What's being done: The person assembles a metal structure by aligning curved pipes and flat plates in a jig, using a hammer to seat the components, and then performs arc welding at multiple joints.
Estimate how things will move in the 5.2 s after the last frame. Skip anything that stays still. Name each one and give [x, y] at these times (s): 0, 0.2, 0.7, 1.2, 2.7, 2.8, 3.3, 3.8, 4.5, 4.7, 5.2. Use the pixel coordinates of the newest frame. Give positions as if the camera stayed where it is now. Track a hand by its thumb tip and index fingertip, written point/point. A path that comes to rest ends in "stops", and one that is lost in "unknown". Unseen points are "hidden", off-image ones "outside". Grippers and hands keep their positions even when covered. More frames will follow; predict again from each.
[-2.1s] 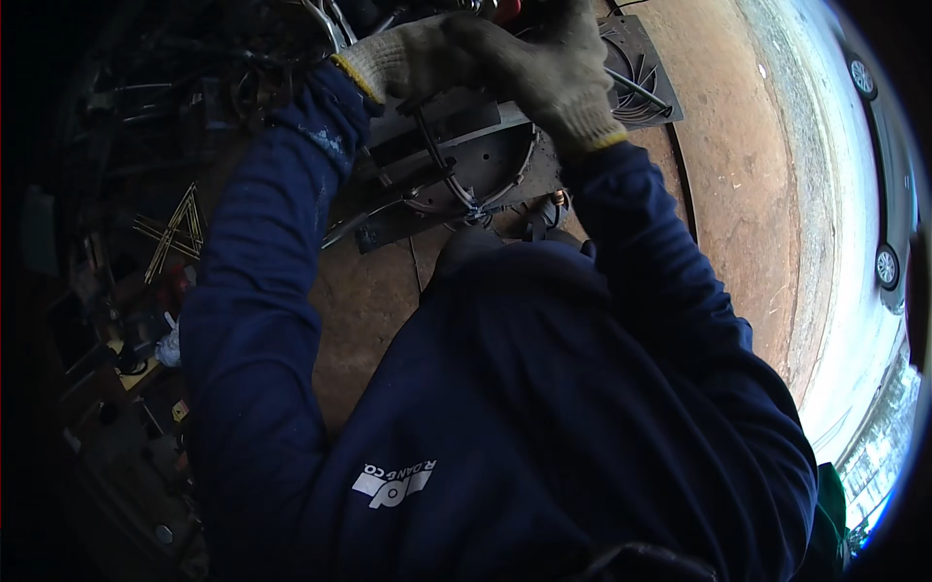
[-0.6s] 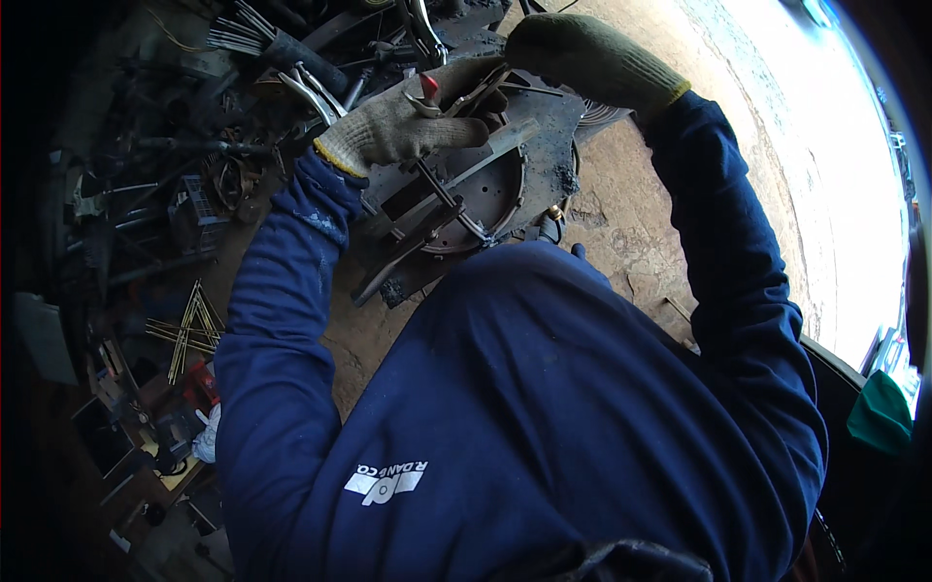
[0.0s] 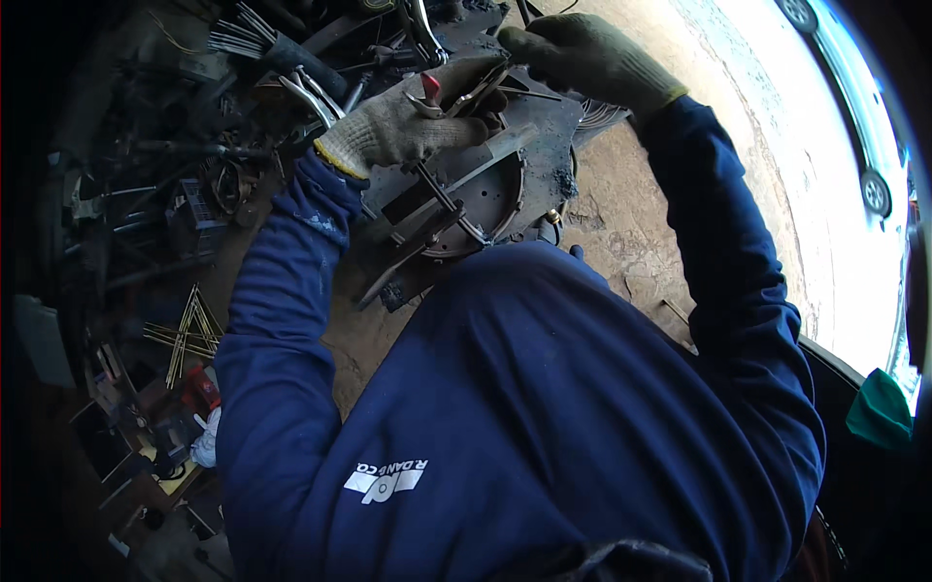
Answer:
locking pliers with red lever: [472, 95] [478, 88] [466, 93] [477, 99] [457, 114] [459, 111] stops
left hand: [481, 133]/[500, 71] [484, 128]/[504, 68] [482, 130]/[493, 102] [492, 130]/[507, 101] [406, 125]/[395, 98] [409, 121]/[399, 96] [408, 125]/[402, 97] [403, 127]/[400, 91] [413, 138]/[402, 103] [412, 137]/[400, 104] [387, 97]/[393, 64]
right hand: [512, 53]/[519, 58] [513, 58]/[500, 29] [424, 67]/outside [439, 46]/[498, 5] [443, 40]/[542, 12] [445, 39]/[546, 12] [477, 31]/[549, 23] [487, 34]/[530, 25] [468, 33]/[556, 13] [486, 38]/[548, 21] [480, 37]/[522, 18]

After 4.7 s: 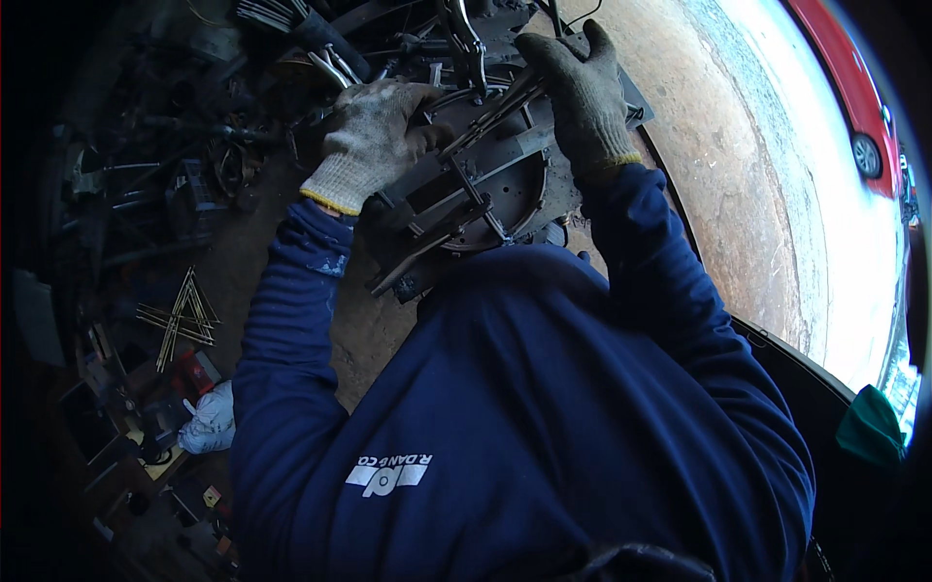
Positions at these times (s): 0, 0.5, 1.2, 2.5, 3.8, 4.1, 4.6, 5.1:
locking pliers with red lever: [498, 106] [499, 106] [520, 68] [525, 50] [521, 65] [519, 64] [508, 74] [492, 107]
left hand: [439, 128]/[429, 94] [421, 85]/[428, 53] [534, 105]/[531, 98] [490, 115]/[516, 98] [524, 106]/[523, 90] [521, 105]/[522, 91] [526, 100]/[527, 80] [488, 84]/[486, 50]
right hand: [528, 37]/[582, 27] [523, 35]/[557, 22] [541, 39]/[561, 56] [477, 49]/outside [536, 36]/[543, 39] [545, 29]/[528, 16] [485, 16]/[527, 1] [494, 18]/[532, 14]

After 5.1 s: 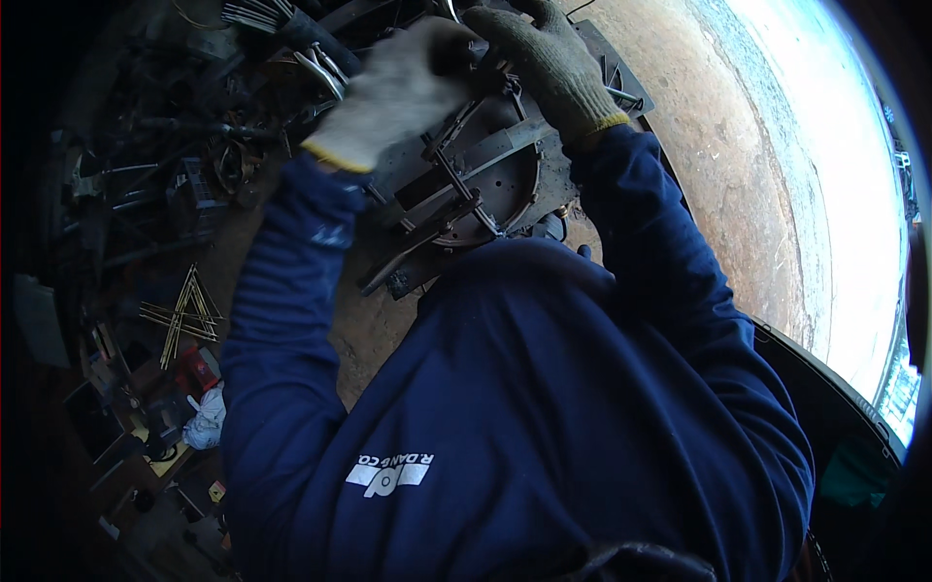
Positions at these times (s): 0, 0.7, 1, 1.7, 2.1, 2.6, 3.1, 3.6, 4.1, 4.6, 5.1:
locking pliers with red lever: [475, 102] [461, 104] [463, 103] [454, 111] [466, 113] stops
left hand: [473, 78]/[471, 43] [408, 114]/[399, 103] [406, 117]/[393, 103] [409, 115]/[405, 108] [409, 112]/[404, 103] [355, 106]/[348, 80] [418, 142]/[414, 153] [408, 119]/[409, 143] [363, 131]/[371, 146] [391, 125]/[389, 143] [354, 137]/[355, 149]
right hand: [472, 10]/[517, 4] [508, 16]/[536, 23] [514, 23]/[539, 27] [523, 29]/[545, 31] [543, 31]/[551, 23] [642, 70]/[629, 62] [630, 176]/[630, 173] [608, 257]/[604, 256] [623, 320]/[621, 326] [634, 271]/[627, 272] [636, 271]/[630, 275]

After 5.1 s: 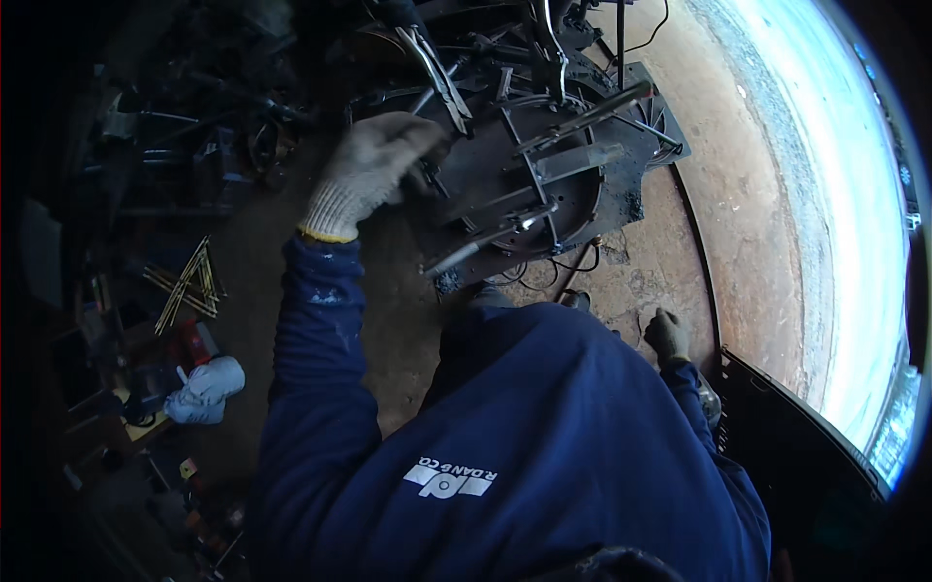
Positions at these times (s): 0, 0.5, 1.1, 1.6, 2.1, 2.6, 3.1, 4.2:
metal-handled claw hammer: [428, 93] [429, 83] [376, 107] [403, 88] [342, 130] [599, 193] [582, 215] [596, 201]
left hand: [433, 124]/[425, 138] [424, 101]/[416, 90] [344, 107]/[346, 117] [384, 83]/[384, 74] [289, 163]/[301, 149] [478, 236]/[504, 181] [517, 111]/[491, 91] [516, 112]/[494, 102]
right hand: [657, 306]/[650, 309] [628, 319]/[626, 320] [604, 330]/[608, 332] [605, 314]/[608, 315] [609, 316]/[612, 314] [610, 195]/[626, 125] [569, 245]/[584, 240] [570, 236]/[591, 226]

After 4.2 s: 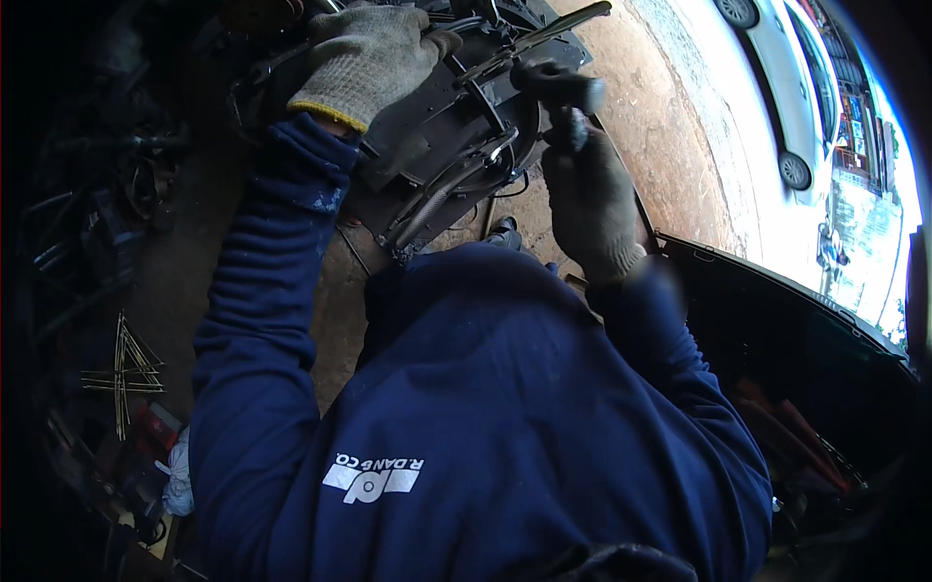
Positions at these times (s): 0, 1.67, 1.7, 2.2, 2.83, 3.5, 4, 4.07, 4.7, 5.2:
locking pliers with red lever: [533, 39] [533, 39] [533, 39] [533, 39] [530, 54] [602, 49] [575, 20] [571, 19] [585, 29] [537, 26]
metal-handled claw hammer: [571, 116] [596, 64] [562, 67] [269, 125] [313, 65] [336, 67] stops
left hand: [445, 43]/[413, 38] [525, 110]/[535, 31] [521, 109]/[513, 29] [278, 176]/[268, 169] [317, 101]/[295, 92] [507, 41]/[506, 12] [526, 45]/[519, 25] [525, 47]/[519, 23] [524, 47]/[533, 18] [491, 57]/[481, 48]
right hand: [542, 158]/[557, 144] [606, 57]/[578, 16] [587, 31]/outside [632, 18]/[627, 16] outside/[580, 12] outside/[581, 21] outside [606, 5]/[596, 5] outside [514, 19]/outside

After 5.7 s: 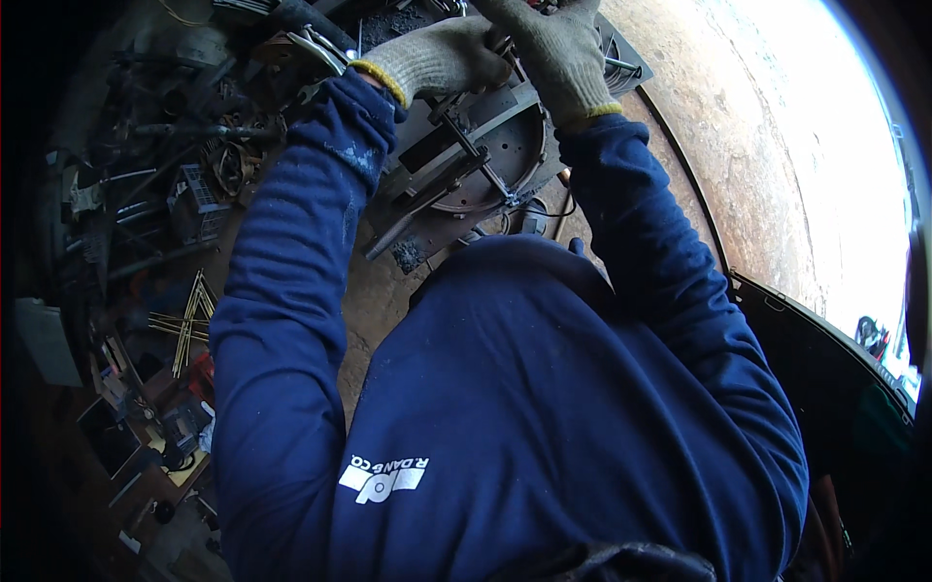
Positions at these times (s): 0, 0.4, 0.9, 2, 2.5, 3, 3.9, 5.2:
locking pliers with red lever: [510, 44] [515, 54] [510, 49] [534, 35] [529, 29] [512, 36] [509, 42] [532, 32]
left hand: [510, 77]/[500, 67] [513, 87]/[513, 66] [511, 85]/[520, 61] [521, 59]/[513, 47] [517, 56]/[511, 41] [515, 51]/[498, 45] [504, 56]/[490, 57] [495, 80]/[515, 69]
right hand: outside outside/[584, 1] outside outside outside outside outside/[539, 4] [486, 26]/[586, 9]

